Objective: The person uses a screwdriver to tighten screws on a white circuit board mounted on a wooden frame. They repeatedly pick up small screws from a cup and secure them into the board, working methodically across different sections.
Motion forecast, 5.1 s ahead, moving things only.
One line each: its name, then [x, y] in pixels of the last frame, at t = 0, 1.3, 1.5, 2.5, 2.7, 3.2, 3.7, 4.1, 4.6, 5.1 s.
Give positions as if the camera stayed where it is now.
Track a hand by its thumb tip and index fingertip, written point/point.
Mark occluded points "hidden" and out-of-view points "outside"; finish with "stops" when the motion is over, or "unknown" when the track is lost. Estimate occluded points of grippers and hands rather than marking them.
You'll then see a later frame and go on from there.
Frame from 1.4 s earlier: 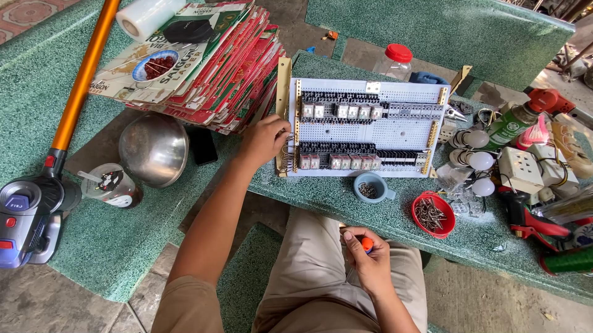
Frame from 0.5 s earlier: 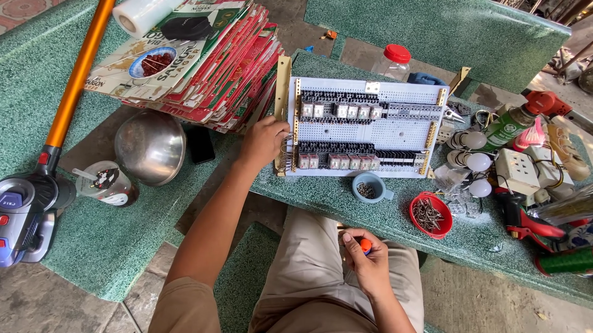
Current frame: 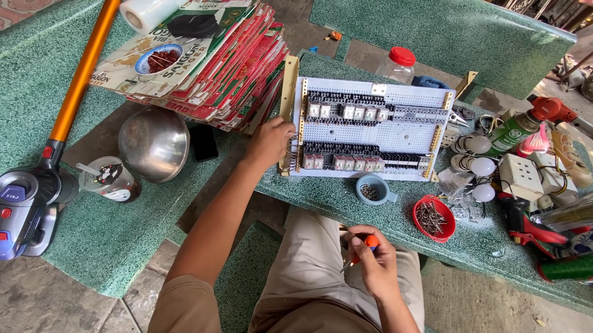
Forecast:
orange and blue screwdriver: [364, 248] [325, 160] [323, 159] [311, 150] [321, 153] [314, 152] [313, 152] [313, 153] stops
right hand: [356, 240]/[350, 232] [317, 160]/[316, 155] [315, 161]/[315, 156] [313, 159]/[305, 146] [322, 158]/[312, 143] [324, 157]/[313, 143] [324, 161]/[310, 146] [327, 161]/[311, 148] [316, 167]/[308, 150] [306, 168]/[320, 153]

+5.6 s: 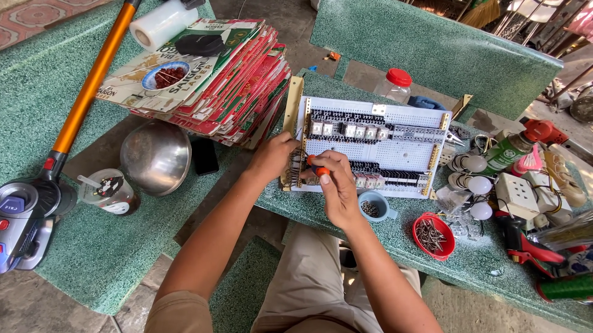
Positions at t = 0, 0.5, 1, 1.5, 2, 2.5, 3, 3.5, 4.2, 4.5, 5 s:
orange and blue screwdriver: [317, 166] [318, 166] [312, 164] [311, 163] [308, 162] [312, 163] [313, 161] [306, 159] [309, 158] stops
right hand: [327, 175]/[316, 163] [323, 175]/[324, 164] [310, 172]/[314, 158] [314, 172]/[313, 162] [313, 174]/[310, 168] [312, 176]/[312, 172] [314, 176]/[309, 169] [307, 168]/[312, 158] [313, 173]/[314, 159] [316, 169]/[314, 161] [315, 168]/[310, 161]

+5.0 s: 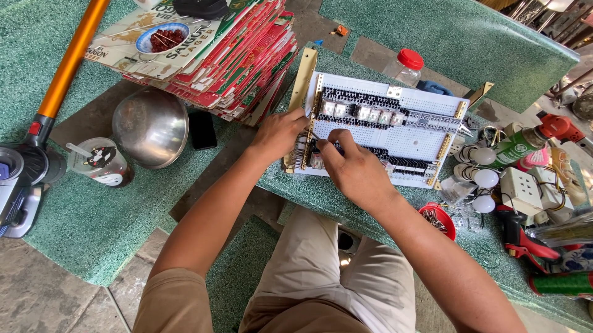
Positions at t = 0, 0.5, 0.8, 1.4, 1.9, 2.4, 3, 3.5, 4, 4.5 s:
left hand: [299, 131]/[304, 127] [303, 127]/[305, 129] [306, 125]/[305, 128] stops

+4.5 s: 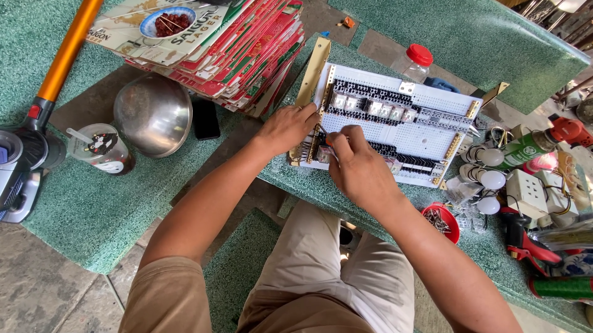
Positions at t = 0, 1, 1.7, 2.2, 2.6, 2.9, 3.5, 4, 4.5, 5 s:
orange and blue screwdriver: [330, 140] [335, 149] [328, 141] hidden hidden hidden hidden [386, 215] [400, 238] [398, 240]
left hand: [317, 121]/[313, 120] [314, 124]/[303, 103] [312, 121]/[309, 124] [310, 120]/[309, 122] [310, 123]/[307, 122] [307, 125]/[306, 125] [310, 125]/[309, 127] [307, 122]/[306, 114] [298, 127]/[309, 120] [300, 128]/[310, 121]
right hand: [331, 155]/[331, 139] [338, 160]/[337, 148] [323, 155]/[336, 147] [333, 152]/[339, 155] [332, 158]/[335, 149] [337, 160]/[338, 160] [330, 159]/[336, 152] [381, 214]/[384, 209] [399, 240]/[402, 236] [395, 242]/[398, 238]

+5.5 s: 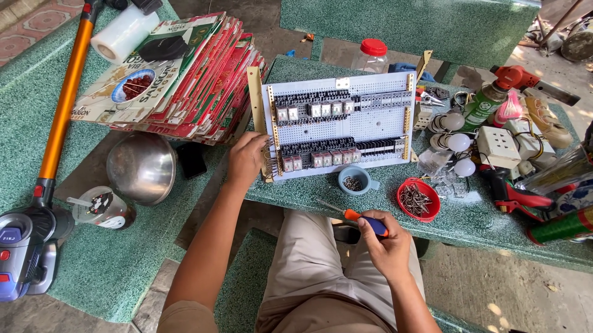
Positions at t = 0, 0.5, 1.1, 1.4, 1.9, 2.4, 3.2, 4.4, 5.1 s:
orange and blue screwdriver: [363, 220] [362, 224] [361, 226] [364, 227] [378, 225] [446, 230] [389, 187] [400, 196] [401, 195]
left hand: [258, 147]/[268, 136] [256, 146]/[270, 137] [264, 136]/[265, 134] [263, 139]/[265, 139] [266, 138]/[263, 136] [356, 177]/[360, 175] [336, 181]/[339, 176] [355, 183]/[356, 174] [354, 185]/[352, 176]
right hand: [361, 223]/[363, 219] [360, 224]/[362, 222] [359, 226]/[360, 224] [362, 227]/[363, 225] [375, 223]/[377, 219] [450, 229]/[453, 223] [384, 187]/[392, 183] [399, 194]/[407, 192] [400, 193]/[408, 191]

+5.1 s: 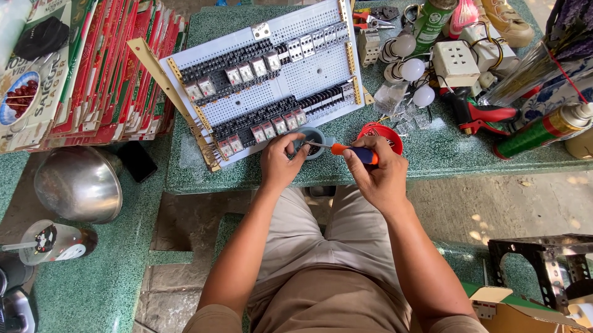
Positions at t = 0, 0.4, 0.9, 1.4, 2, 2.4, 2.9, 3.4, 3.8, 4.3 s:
orange and blue screwdriver: [351, 153] [352, 158] [335, 170] [320, 174] [262, 150] [220, 133] [215, 131] [205, 136] [193, 140] [175, 136]
small metal screw: hidden [299, 146] [276, 161] [263, 173] [204, 144] [174, 129] [173, 128] [168, 130] hidden hidden
left hand: [307, 149]/[303, 139] [298, 146]/[300, 142] [277, 158]/[278, 156] [265, 171]/[268, 169] [172, 130]/[166, 119] [182, 128]/[184, 117] [188, 126]/[191, 126] [184, 126]/[190, 129] stops
right hand: [350, 151]/[358, 146] [350, 155]/[356, 151] [335, 167]/[339, 162] [320, 174]/[323, 168] [261, 153]/[265, 142] [217, 137]/[221, 127] [212, 137]/[214, 125] [204, 142]/[205, 130] [193, 146]/[191, 134] [184, 152]/[180, 133]

